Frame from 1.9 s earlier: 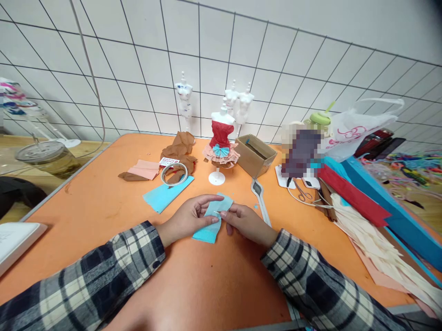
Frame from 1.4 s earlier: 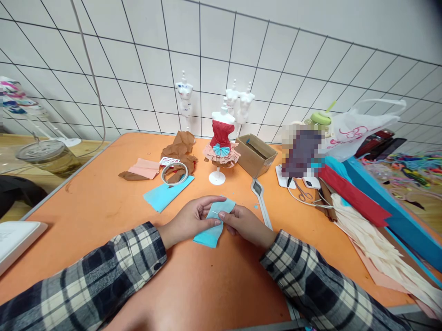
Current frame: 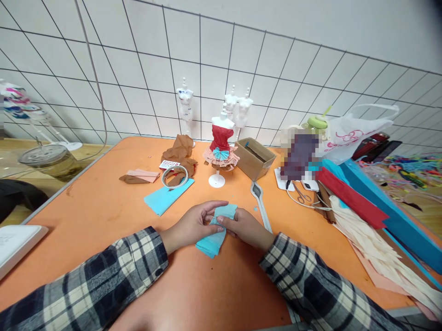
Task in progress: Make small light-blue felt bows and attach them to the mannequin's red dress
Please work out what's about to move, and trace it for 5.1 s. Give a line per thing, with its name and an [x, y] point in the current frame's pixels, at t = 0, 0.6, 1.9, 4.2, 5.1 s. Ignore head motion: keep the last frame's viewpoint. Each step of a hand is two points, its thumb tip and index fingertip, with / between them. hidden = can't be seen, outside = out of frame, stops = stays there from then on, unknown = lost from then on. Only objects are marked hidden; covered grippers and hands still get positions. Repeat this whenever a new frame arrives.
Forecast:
pale blue felt piece: [226, 211] [225, 213] [227, 199] [234, 199] [234, 199]
small bright blue felt square: [211, 245] [210, 245] [209, 225] [194, 200] [194, 200]
white tape roll: [175, 177] [175, 177] [175, 177] [166, 165] [215, 216]
black thread snips: [213, 218] [213, 218] [238, 207] [231, 205] hidden
left hand: [224, 232]/[228, 205] [223, 231]/[228, 205] [207, 227]/[215, 226] [159, 175]/[160, 166] [214, 233]/[218, 209]
right hand: [217, 219]/[221, 227] [218, 219]/[207, 217] [235, 210]/[231, 203] [231, 209]/[225, 203] [230, 208]/[223, 207]

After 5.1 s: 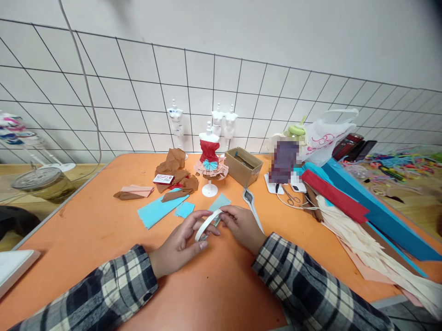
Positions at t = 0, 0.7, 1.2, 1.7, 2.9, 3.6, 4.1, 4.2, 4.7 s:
pale blue felt piece: [220, 203] [220, 203] [220, 203] [220, 203] [220, 203] [220, 203] [213, 217] [212, 217] [207, 218]
white tape roll: [209, 224] [201, 213] [203, 212] [203, 224] [196, 215] [186, 195] [190, 198] [190, 198] [157, 182]
black thread snips: hidden hidden [222, 213] [222, 213] [222, 213] [222, 213] [216, 222] [214, 216] [209, 218]
left hand: [207, 240]/[210, 217] [206, 230]/[207, 229] [206, 225]/[204, 228] [201, 237]/[203, 236] [203, 217]/[209, 224] [195, 205]/[197, 204] [200, 211]/[199, 205] [201, 211]/[199, 205] [173, 196]/[170, 187]
right hand: [223, 216]/[216, 216] [217, 221]/[214, 210] [223, 216]/[224, 217] [231, 235]/[209, 226] [207, 232]/[211, 231] [220, 221]/[220, 219] [222, 224]/[221, 224] [222, 221]/[220, 220] [214, 228]/[208, 212]

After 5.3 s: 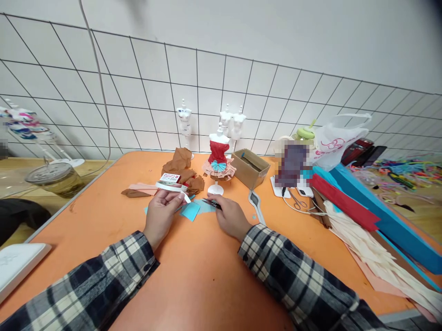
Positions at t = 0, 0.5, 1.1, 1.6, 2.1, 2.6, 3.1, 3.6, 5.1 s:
pale blue felt piece: [207, 207] [215, 205] stops
white tape roll: [171, 186] [199, 199] [199, 203] [198, 201] [190, 199] [190, 206] [191, 205] [187, 204] [190, 206]
black thread snips: [213, 203] [234, 235] [228, 247] [229, 247] [223, 231] stops
left hand: [185, 195]/[181, 189] [211, 218]/[207, 205] [213, 217]/[208, 205] [215, 219]/[209, 207] [215, 222]/[206, 203] [215, 222]/[206, 201] [215, 223]/[208, 200] [213, 219]/[203, 196] [215, 222]/[206, 199]
right hand: [219, 210]/[207, 199] [227, 218]/[223, 228] [216, 233]/[216, 241] [217, 232]/[214, 239] [216, 234]/[217, 241] [217, 234]/[218, 243] stops

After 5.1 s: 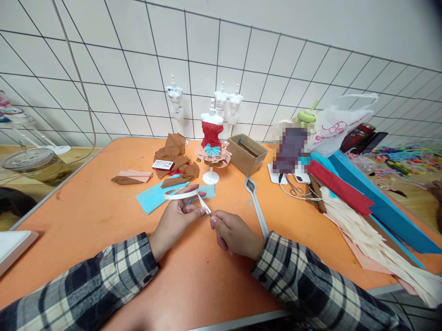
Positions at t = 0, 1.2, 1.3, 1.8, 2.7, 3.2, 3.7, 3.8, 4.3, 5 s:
black thread snips: [211, 215] [213, 215] [215, 211] [213, 217] [212, 216] [212, 217] [213, 217] [213, 217] [231, 210] [227, 201]
right hand: [212, 220]/[213, 230] [213, 219]/[215, 227] [216, 215]/[217, 223] [214, 219]/[214, 231] [215, 221]/[215, 231] [213, 221]/[217, 231] [213, 221]/[219, 231] [213, 221]/[219, 231] [220, 214]/[222, 215] [222, 209]/[220, 207]

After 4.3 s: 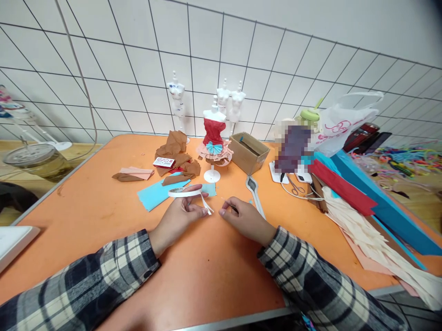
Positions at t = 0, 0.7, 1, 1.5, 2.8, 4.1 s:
black thread snips: [232, 209] [228, 199] [214, 212] [214, 212] [235, 206] [215, 215]
right hand: [221, 212]/[223, 213] [224, 207]/[221, 205] [216, 217]/[216, 225] [214, 217]/[215, 220] [225, 217]/[225, 210] [217, 217]/[219, 227]

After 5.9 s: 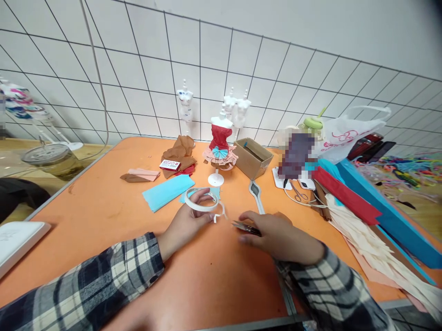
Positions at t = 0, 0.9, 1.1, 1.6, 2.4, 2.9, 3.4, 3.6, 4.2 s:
white tape roll: [201, 199] [228, 224] stops
black thread snips: [247, 228] [288, 210] [226, 193] [199, 182] [199, 178] [196, 185] [186, 174] [182, 187] hidden
brown felt scrap: [282, 218] [275, 205] [210, 191] [189, 176] [188, 178] hidden hidden hidden hidden
pink felt scrap: [144, 174] [144, 174] [144, 174] [144, 174] [144, 174] [190, 192] [172, 174] hidden hidden
small white printed card: [170, 165] [170, 165] [170, 165] [170, 165] [170, 165] [170, 165] [170, 169] [170, 167] [173, 176]
left hand: [218, 214]/[212, 191] [215, 218]/[222, 216] [213, 215]/[214, 213] [186, 202]/[184, 201] [185, 192]/[191, 192] [181, 193]/[183, 192] [173, 173]/[174, 165] [170, 171]/[171, 166] [178, 179]/[181, 176]
right hand: [238, 233]/[237, 222] [286, 215]/[283, 215] [221, 196]/[219, 195] [196, 185]/[196, 180] [191, 185]/[189, 179] [187, 190]/[189, 188] [189, 177]/[182, 173] [192, 186]/[184, 185] [196, 185]/[185, 181]

